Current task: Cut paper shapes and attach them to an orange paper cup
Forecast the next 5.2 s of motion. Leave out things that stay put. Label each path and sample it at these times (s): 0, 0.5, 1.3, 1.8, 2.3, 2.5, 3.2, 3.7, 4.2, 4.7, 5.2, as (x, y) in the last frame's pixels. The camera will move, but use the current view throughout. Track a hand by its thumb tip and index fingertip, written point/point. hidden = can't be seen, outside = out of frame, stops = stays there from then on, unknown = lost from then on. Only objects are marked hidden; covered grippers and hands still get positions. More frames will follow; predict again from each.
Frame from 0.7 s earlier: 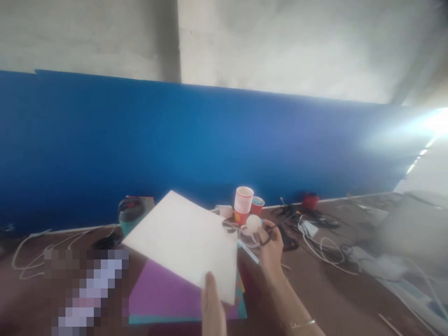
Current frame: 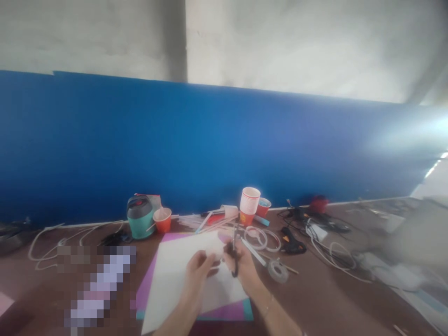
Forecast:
black-handled scissors: (234, 253) (222, 263) (219, 264) (220, 261) (224, 260) (222, 262) (214, 268) (215, 266) (215, 267) (218, 266) (227, 259)
small white paper circle: (220, 259) (205, 250) (206, 251) (208, 249) (211, 258) (205, 256) (201, 257) (201, 255) (200, 255) (200, 256) (213, 260)
left hand: (218, 253)/(214, 256) (206, 248)/(201, 254) (209, 251)/(204, 255) (209, 251)/(206, 254) (216, 255)/(214, 258) (209, 250)/(207, 251) (207, 249)/(208, 253) (206, 248)/(209, 250) (206, 248)/(208, 250) (206, 249)/(206, 249) (219, 257)/(216, 262)
right hand: (221, 252)/(225, 243) (212, 263)/(213, 265) (209, 263)/(213, 272) (210, 260)/(215, 268) (215, 259)/(219, 266) (212, 264)/(215, 267) (204, 274)/(210, 277) (203, 272)/(213, 279) (204, 273)/(212, 279) (207, 268)/(213, 275) (217, 257)/(221, 266)

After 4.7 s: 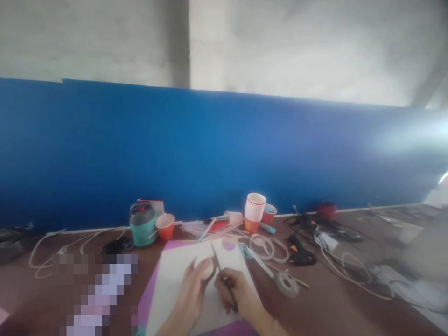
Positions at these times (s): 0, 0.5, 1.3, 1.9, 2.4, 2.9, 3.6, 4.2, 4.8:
black-handled scissors: (223, 278) (233, 271) (224, 278) (224, 278) (224, 277) (235, 269) (225, 275) stops
small white paper circle: (204, 267) (218, 272) (208, 264) (208, 266) (206, 264) (218, 272) (209, 267) stops
left hand: (211, 260)/(210, 260) (224, 269)/(221, 275) (214, 265)/(215, 261) (213, 267)/(215, 262) (211, 266)/(214, 262) (224, 271)/(225, 270) (216, 263)/(217, 265) stops
right hand: (212, 281)/(218, 289) (222, 269)/(227, 279) (214, 286)/(219, 290) (216, 288)/(219, 291) (214, 286)/(219, 291) (225, 267)/(228, 278) (217, 283)/(219, 288) (214, 288)/(217, 291) (215, 287)/(218, 293)

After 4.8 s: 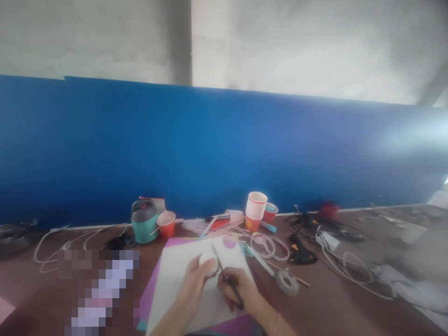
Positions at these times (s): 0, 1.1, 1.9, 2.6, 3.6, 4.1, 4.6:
black-handled scissors: (225, 275) (232, 269) (225, 275) (224, 275) (225, 276) (225, 276) (232, 269)
left hand: (215, 260)/(217, 260) (218, 262)/(218, 263) (215, 259)/(211, 264) (217, 261)/(217, 265) (216, 262)/(218, 264) (215, 262)/(217, 265) (219, 281)/(218, 280)
right hand: (215, 284)/(218, 290) (223, 269)/(224, 276) (217, 285)/(218, 290) (217, 283)/(219, 291) (220, 286)/(222, 292) (224, 288)/(222, 293) (223, 272)/(221, 274)

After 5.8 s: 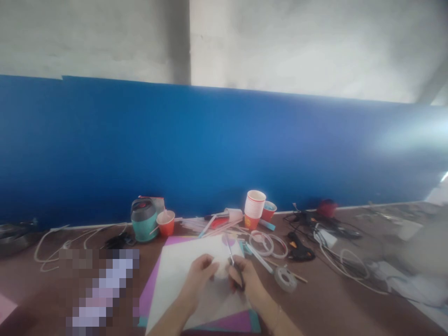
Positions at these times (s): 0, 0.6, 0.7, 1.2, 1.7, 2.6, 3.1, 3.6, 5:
black-handled scissors: (234, 264) (226, 269) stops
small white paper circle: (220, 267) (211, 258) (210, 258) (211, 257) (212, 256) (211, 255) (211, 255) (209, 254) (206, 253)
left hand: (221, 264)/(217, 270) (211, 253)/(208, 262) (210, 253)/(208, 260) (211, 254)/(208, 260) (212, 254)/(208, 260) (210, 253)/(209, 259) (211, 253)/(209, 258) (210, 251)/(207, 257) (206, 248)/(208, 250)
right hand: (226, 262)/(229, 271) (218, 274)/(219, 277) (217, 276)/(219, 279) (215, 275)/(219, 280) (214, 273)/(219, 280) (216, 275)/(219, 281) (214, 271)/(219, 280) (217, 275)/(221, 282) (219, 279)/(219, 285)

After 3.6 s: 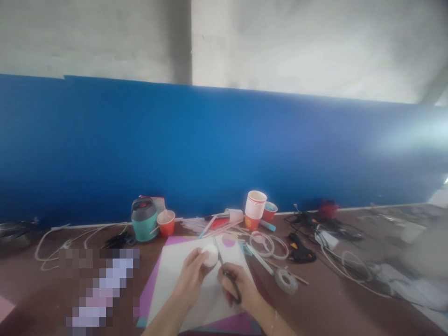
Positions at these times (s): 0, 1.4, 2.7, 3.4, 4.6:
black-handled scissors: (225, 272) (223, 272) (222, 276) (234, 265) (232, 265)
small white paper circle: (209, 255) (206, 254) (201, 253) (214, 264) (204, 255)
left hand: (210, 252)/(207, 258) (206, 249)/(208, 251) (203, 247)/(204, 249) (223, 265)/(220, 267) (209, 254)/(208, 257)
right hand: (217, 275)/(221, 283) (219, 280)/(219, 286) (217, 283)/(219, 290) (224, 263)/(226, 274) (231, 273)/(232, 269)

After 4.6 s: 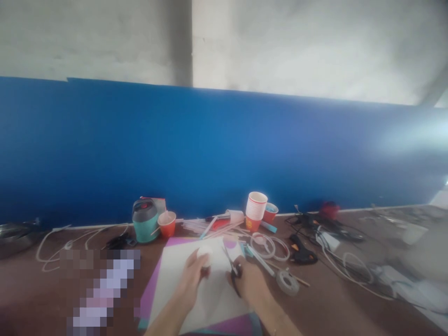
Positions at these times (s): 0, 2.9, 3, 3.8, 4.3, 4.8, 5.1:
black-handled scissors: (233, 266) (242, 277) stops
small white paper circle: (205, 257) (187, 276) (188, 278) (188, 278) (186, 281) hidden hidden
white marker pen: (209, 228) hidden hidden hidden (207, 251) (197, 264) (196, 263)
left hand: (210, 255)/(210, 258) (188, 278)/(184, 268) (190, 279)/(185, 270) (190, 280)/(185, 268) (181, 291)/(182, 276) outside/(196, 305) (182, 330)/(173, 296)
right hand: (232, 274)/(233, 271) (201, 231)/(196, 232) (204, 234)/(202, 237) (195, 244)/(195, 244) (205, 248)/(198, 242) (190, 258)/(186, 268) (189, 264)/(188, 267)

